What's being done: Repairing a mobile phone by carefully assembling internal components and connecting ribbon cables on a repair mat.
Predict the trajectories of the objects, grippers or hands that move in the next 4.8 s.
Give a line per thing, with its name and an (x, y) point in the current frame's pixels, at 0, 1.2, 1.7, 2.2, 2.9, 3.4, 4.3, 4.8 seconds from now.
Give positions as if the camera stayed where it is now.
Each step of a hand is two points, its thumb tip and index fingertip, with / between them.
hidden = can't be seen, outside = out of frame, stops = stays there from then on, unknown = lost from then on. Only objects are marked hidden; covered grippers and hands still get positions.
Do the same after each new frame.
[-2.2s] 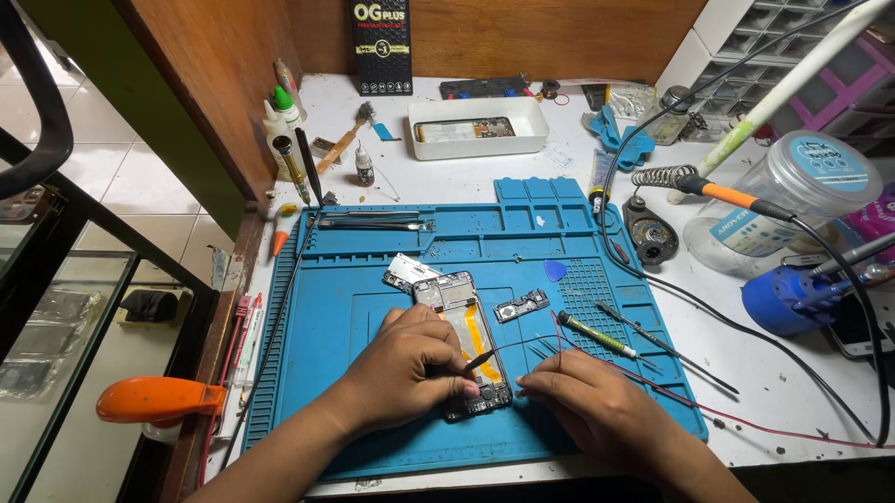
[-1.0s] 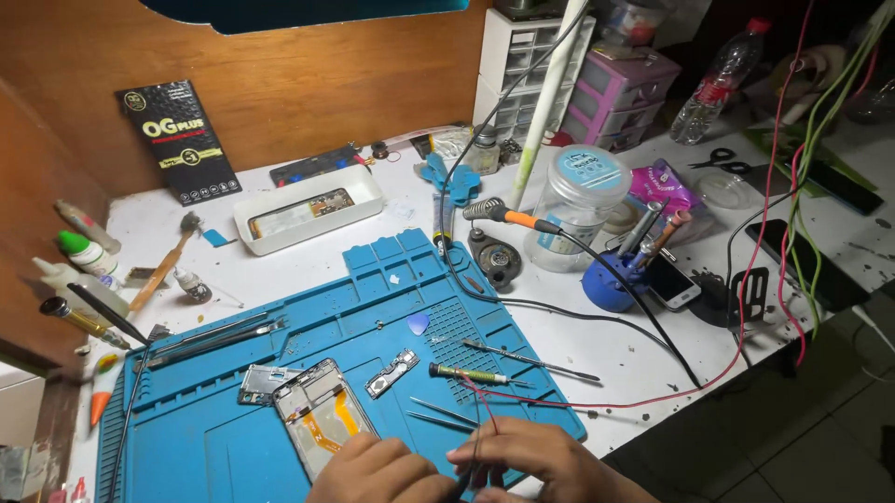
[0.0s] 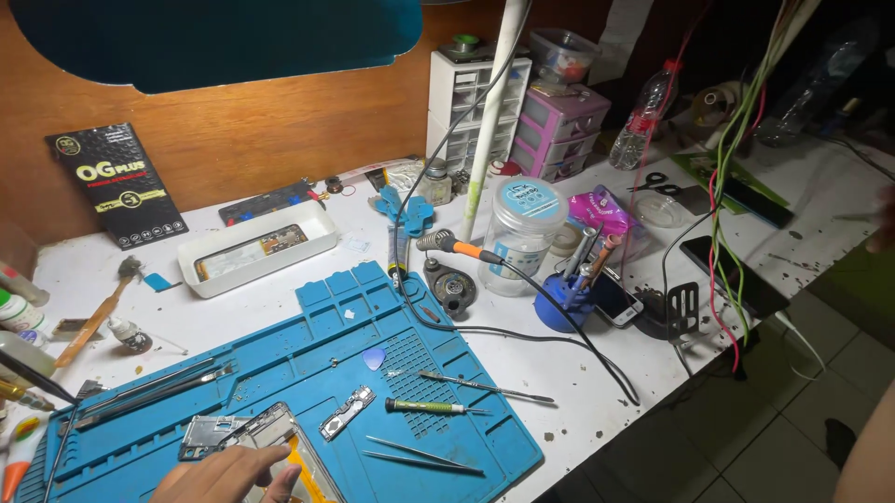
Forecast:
open phone frame with orange ribbon cables: (287, 461) (296, 477) (293, 488) (299, 485) (292, 487) (289, 484) (305, 480) (302, 481)
left hand: (303, 469)/(296, 450) (285, 455)/(286, 446) (239, 444)/(240, 439) (257, 454)/(251, 462) (260, 463)/(254, 473) (280, 482)/(272, 485) (294, 488)/(286, 493) (291, 489)/(279, 498)

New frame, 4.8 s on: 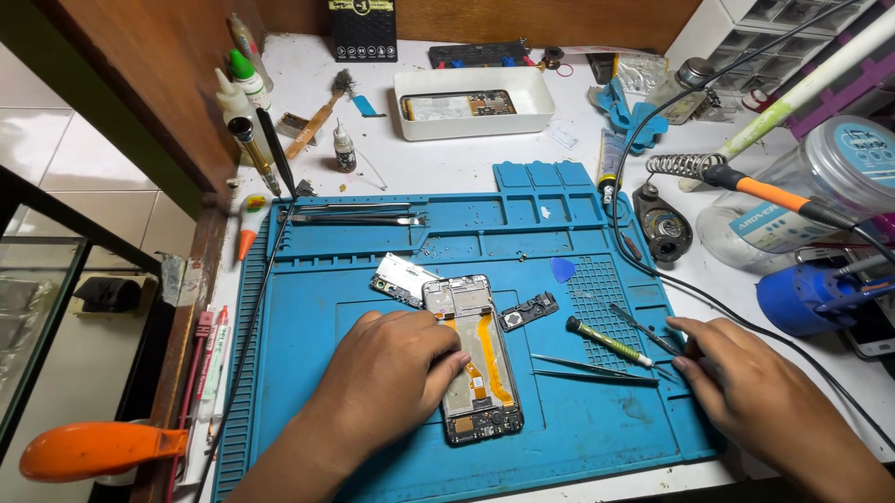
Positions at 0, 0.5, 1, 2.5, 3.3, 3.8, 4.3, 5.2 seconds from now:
thin metal spudger: (667, 345) (724, 305) (622, 419) (597, 401) stops
right hand: (680, 370)/(670, 324) (740, 329)/(724, 290) (581, 424)/(548, 421) (570, 401)/(549, 419) (568, 403)/(547, 420) (567, 403)/(545, 417) (565, 406)/(546, 420) (571, 401)/(548, 418)

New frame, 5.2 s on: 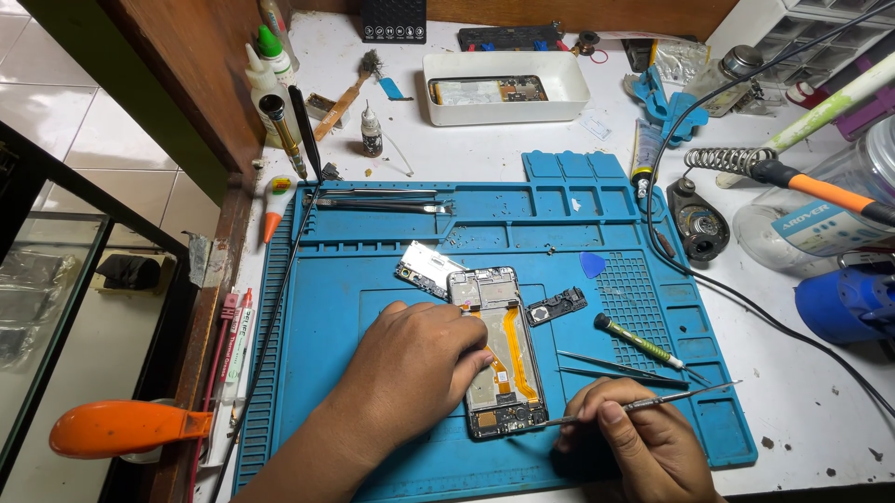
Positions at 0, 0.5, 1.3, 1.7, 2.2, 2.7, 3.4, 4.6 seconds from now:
thin metal spudger: (638, 405) (638, 406) (642, 410) (640, 411) (645, 416) (534, 434) (510, 431) (634, 385)
left hand: (488, 359)/(473, 355) (489, 358)/(472, 356) (488, 358)/(471, 354) (489, 358)/(470, 356) (488, 346)/(469, 354) (466, 327)/(465, 315) (466, 325)/(461, 321) (409, 293)/(434, 262)
right hand: (607, 404)/(582, 420) (606, 406)/(584, 422) (608, 410)/(582, 423) (606, 410)/(580, 425) (620, 410)/(595, 428) (537, 482)/(527, 445) (527, 484)/(510, 441) (660, 426)/(641, 384)

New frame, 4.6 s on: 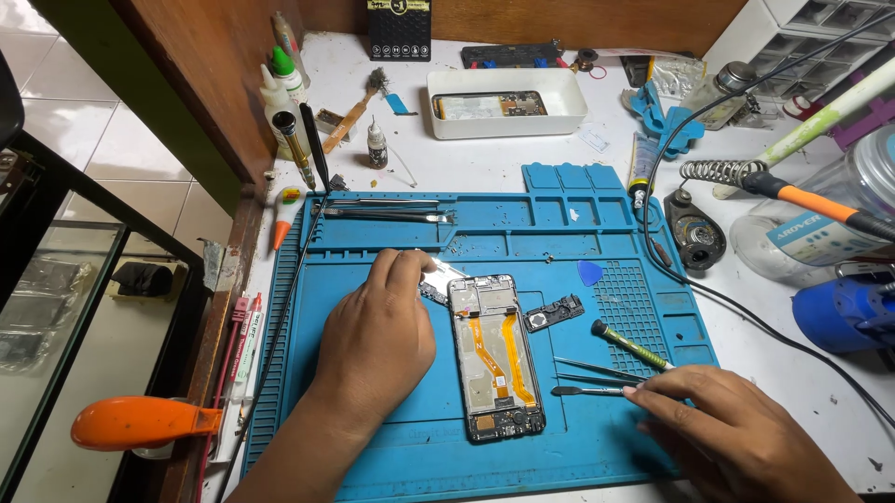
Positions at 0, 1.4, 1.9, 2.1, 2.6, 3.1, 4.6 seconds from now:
left hand: (407, 300)/(432, 270) (471, 299)/(464, 268) (465, 302)/(488, 269) (465, 296)/(484, 262) (466, 294)/(478, 262) (471, 296)/(479, 267) (470, 294)/(479, 271)
right hand: (650, 432)/(631, 391) (536, 450)/(525, 423) (533, 450)/(525, 427) (542, 456)/(544, 422) (629, 398)/(610, 376) (541, 387)/(533, 361) (553, 376)/(527, 364)

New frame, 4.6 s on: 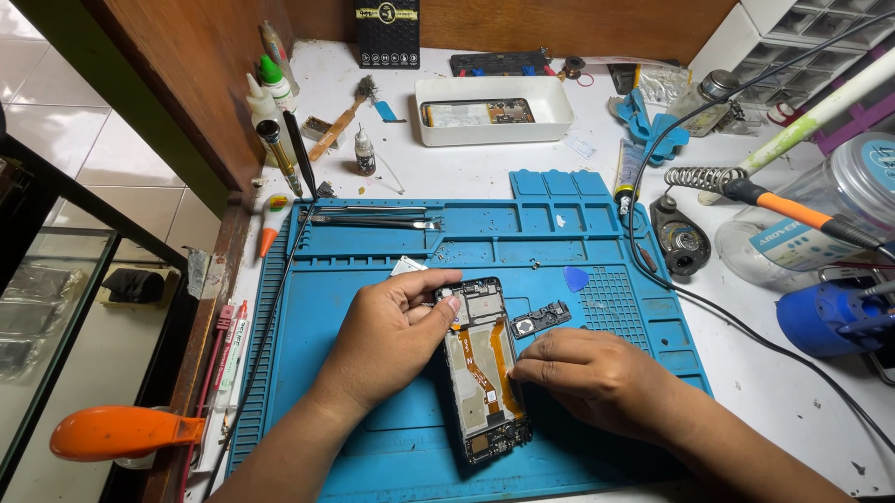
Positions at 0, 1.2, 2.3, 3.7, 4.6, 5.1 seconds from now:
open phone frame with orange ribbon cables: (482, 370) (487, 372) (525, 412) (525, 412) (502, 372) (505, 377)
small dropper bottle with white nozzle: (365, 154) (365, 154) (365, 154) (643, 367) (561, 320) (555, 321)
left hand: (456, 301)/(465, 278) (450, 292)/(465, 273) (450, 298)/(456, 271) (642, 376)/(624, 351) (450, 316)/(486, 292) (450, 311)/(485, 284)
right hand: (538, 383)/(512, 370) (593, 387)/(589, 354) (622, 403)/(613, 376) (632, 427)/(656, 344) (563, 337)/(546, 333) (560, 339)/(544, 335)

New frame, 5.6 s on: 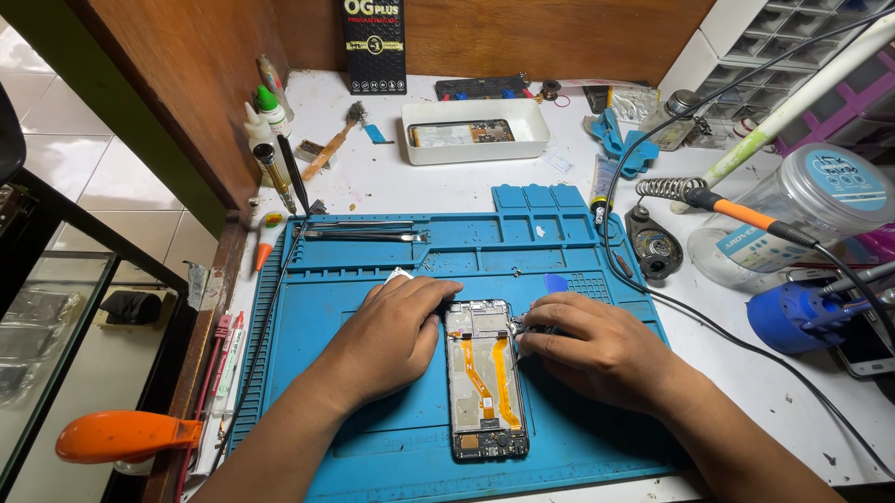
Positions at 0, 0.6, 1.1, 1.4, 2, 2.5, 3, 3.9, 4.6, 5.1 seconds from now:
small dropper bottle with white nozzle: (531, 327) (564, 322) (562, 372) (558, 395) (546, 362) (542, 305) (532, 304) stops
right hand: (542, 349)/(523, 344) (568, 340)/(556, 305) (560, 383)/(561, 360) (547, 395)/(546, 377) (544, 382)/(547, 344) (532, 307)/(527, 297) (521, 316)/(519, 302) stops

